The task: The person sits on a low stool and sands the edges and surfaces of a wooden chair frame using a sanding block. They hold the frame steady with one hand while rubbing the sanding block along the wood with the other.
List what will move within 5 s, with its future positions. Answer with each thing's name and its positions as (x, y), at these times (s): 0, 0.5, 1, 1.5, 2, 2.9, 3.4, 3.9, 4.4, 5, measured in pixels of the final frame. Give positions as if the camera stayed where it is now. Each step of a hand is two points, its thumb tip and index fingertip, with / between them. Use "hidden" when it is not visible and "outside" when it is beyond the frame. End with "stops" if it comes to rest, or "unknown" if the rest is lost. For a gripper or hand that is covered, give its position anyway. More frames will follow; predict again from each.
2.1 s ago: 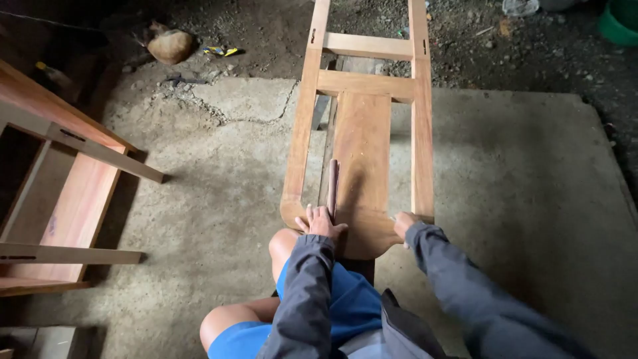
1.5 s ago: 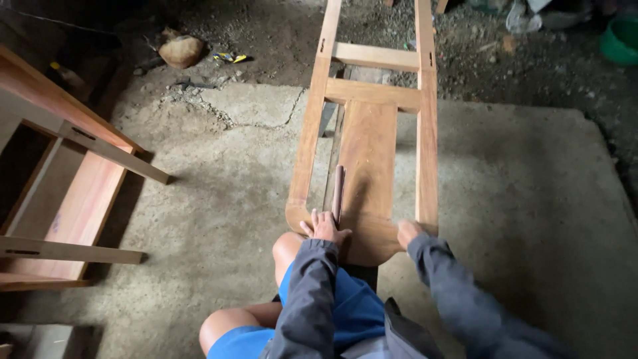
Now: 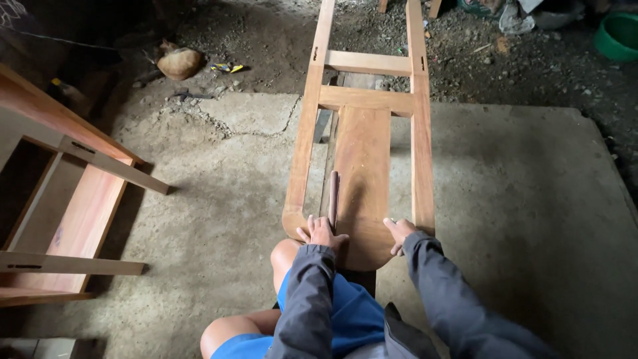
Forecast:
gray and yellow sanding pad: (393, 221) (392, 224) (395, 224) (396, 224) (398, 227) (402, 233) (401, 231) (401, 229) (397, 226) (397, 227)
right hand: (384, 220)/(394, 232) (386, 223)/(392, 234) (388, 222)/(393, 235) (390, 222)/(397, 232) (394, 228)/(404, 232) (395, 233)/(404, 243) (394, 230)/(405, 238) (396, 227)/(407, 235) (389, 228)/(402, 238) (390, 224)/(395, 243)

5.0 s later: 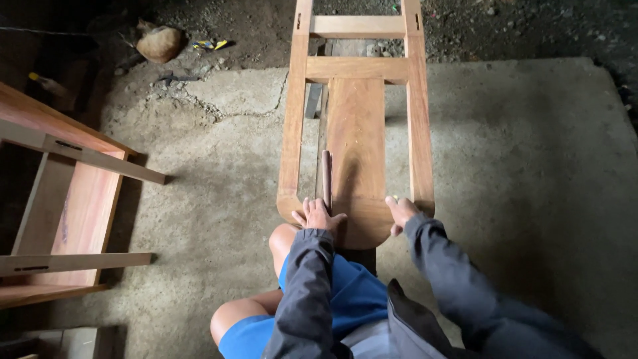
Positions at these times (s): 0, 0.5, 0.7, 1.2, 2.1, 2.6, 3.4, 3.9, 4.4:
wooden chair back frame: (357, 113) (356, 112) (357, 111) (359, 112) (360, 118) (359, 169) (358, 179) stops
long brown sanding stick: (327, 182) (326, 183) (328, 183) (328, 183) (328, 184) (328, 184) (264, 211) (271, 205) (274, 202)
left hand: (346, 217)/(326, 206) (346, 216)/(327, 207) (347, 217)/(327, 207) (347, 217)/(327, 207) (347, 217)/(326, 204) (348, 218)/(326, 205) (296, 212)/(284, 210) (298, 212)/(288, 208) (300, 213)/(292, 208)
right hand: (387, 197)/(393, 216) (383, 194)/(392, 201) (387, 202)/(392, 212) (388, 202)/(398, 215) (397, 206)/(408, 214) (388, 206)/(404, 216) (391, 201)/(396, 216) (400, 207)/(414, 220) (391, 205)/(403, 214)

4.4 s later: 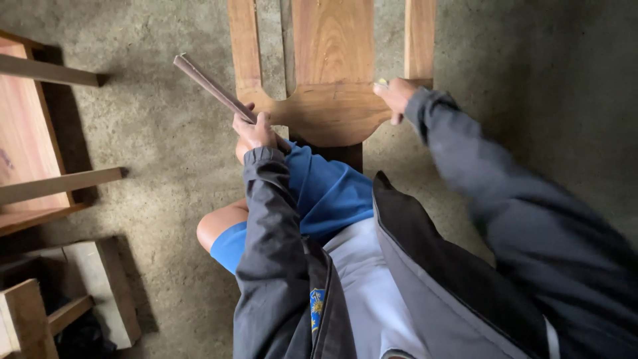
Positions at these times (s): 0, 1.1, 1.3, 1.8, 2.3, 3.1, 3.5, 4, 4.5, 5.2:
wooden chair back frame: (333, 55) (334, 57) (333, 55) (329, 44) (334, 33) (319, 26) (316, 31) (310, 23) outside outside
long brown sanding stick: (229, 101) (232, 99) (229, 100) (224, 106) (233, 91) (209, 103) (205, 100) stops
gray and yellow sanding pad: (382, 84) (387, 90) (382, 89) (278, 103) (264, 93) (258, 93) (262, 95) (253, 100) (251, 95) (237, 80)
left hand: (265, 111)/(254, 106) (265, 110)/(253, 104) (266, 110)/(248, 101) (257, 110)/(243, 104) (264, 114)/(257, 107) (241, 108)/(231, 108) (241, 107)/(229, 107) stops
right hand: (375, 91)/(390, 101) (381, 100)/(396, 104) (375, 90)/(392, 102) (274, 109)/(286, 112) (252, 102)/(271, 108) (255, 101)/(267, 101) (261, 101)/(275, 104) (244, 108)/(274, 108) (245, 105)/(267, 103) (224, 87)/(244, 83)

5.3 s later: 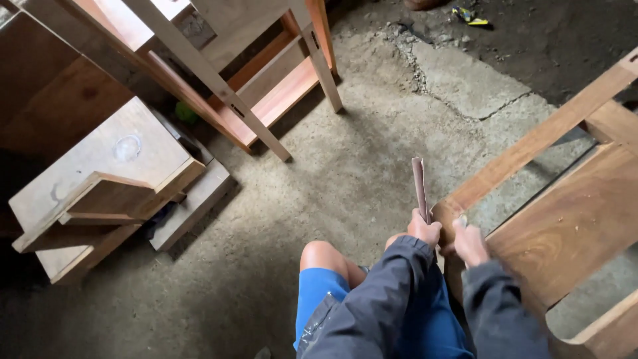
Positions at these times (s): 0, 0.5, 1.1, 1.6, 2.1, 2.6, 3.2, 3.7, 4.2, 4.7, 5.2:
wooden chair back frame: (570, 214) (576, 208) (596, 197) (604, 205) (596, 202) (598, 200) (561, 251) (556, 247) (556, 247) (552, 248) (547, 252)
gray and yellow sanding pad: (462, 220) (458, 226) (464, 214) (463, 234) (464, 234) (461, 231) (469, 216) (460, 222) (460, 225) (459, 224) (475, 234)
right hand: (445, 218)/(451, 235) (446, 224)/(450, 237) (453, 212)/(457, 221) (459, 235)/(461, 238) (456, 237)/(463, 242) (454, 230)/(463, 247) (460, 213)/(462, 229) (460, 226)/(456, 239) (459, 229)/(461, 240) (456, 226)/(454, 236) (479, 240)/(484, 252)

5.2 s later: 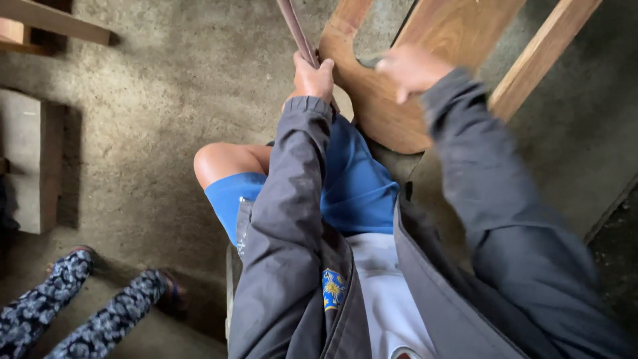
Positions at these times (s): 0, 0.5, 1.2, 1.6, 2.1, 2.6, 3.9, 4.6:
wooden chair back frame: (451, 48) (448, 48) (438, 66) (438, 66) (438, 66) (438, 66) outside (431, 63)
long brown sanding stick: (301, 38) (297, 36) (259, 110) (269, 149) (229, 181) (230, 180) (234, 176) (337, 108)
gray and yellow sanding pad: (375, 62) (372, 70) (342, 108) (298, 104) (254, 139) (261, 150) (268, 152) (393, 157)
left hand: (327, 60)/(314, 53) (327, 64)/(314, 56) (321, 112)/(309, 101) (292, 126)/(300, 121) (249, 160)/(253, 145) (253, 165)/(259, 157) (255, 163)/(257, 172) (371, 143)/(361, 138)
right hand: (380, 68)/(389, 80) (368, 76)/(375, 82) (370, 93)/(363, 111) (341, 67)/(353, 65) (357, 81)/(371, 77) (419, 61)/(414, 55) (431, 108)/(437, 115) (448, 125)/(452, 137)

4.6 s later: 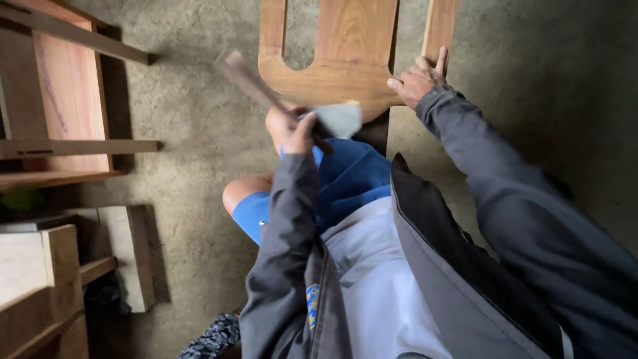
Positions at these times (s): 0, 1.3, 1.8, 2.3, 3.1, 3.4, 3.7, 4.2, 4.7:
wooden chair back frame: (357, 42) (358, 25) outside outside outside outside outside outside (380, 5)
long brown sanding stick: (271, 100) (305, 83) (295, 62) (291, 70) (305, 65) (303, 67) (299, 65) (292, 63) (293, 65)
gray and yellow sanding pad: (337, 120) (399, 79) (397, 67) (400, 59) (413, 58) (415, 61) (420, 66) stops
left hand: (312, 116)/(304, 116) (336, 97)/(325, 95) (326, 80)/(314, 88) (318, 87)/(310, 90) (330, 85)/(318, 93) (330, 84)/(316, 93) (325, 85)/(313, 92) (320, 82)/(307, 88) (320, 82)/(306, 82)
right hand: (389, 79)/(407, 89) (393, 86)/(396, 86) (395, 70)/(395, 77) (395, 77)/(399, 63) (407, 90)/(415, 67) (417, 73)/(418, 70) (415, 64)/(417, 69) (436, 66)/(427, 66) (427, 75)/(423, 69)

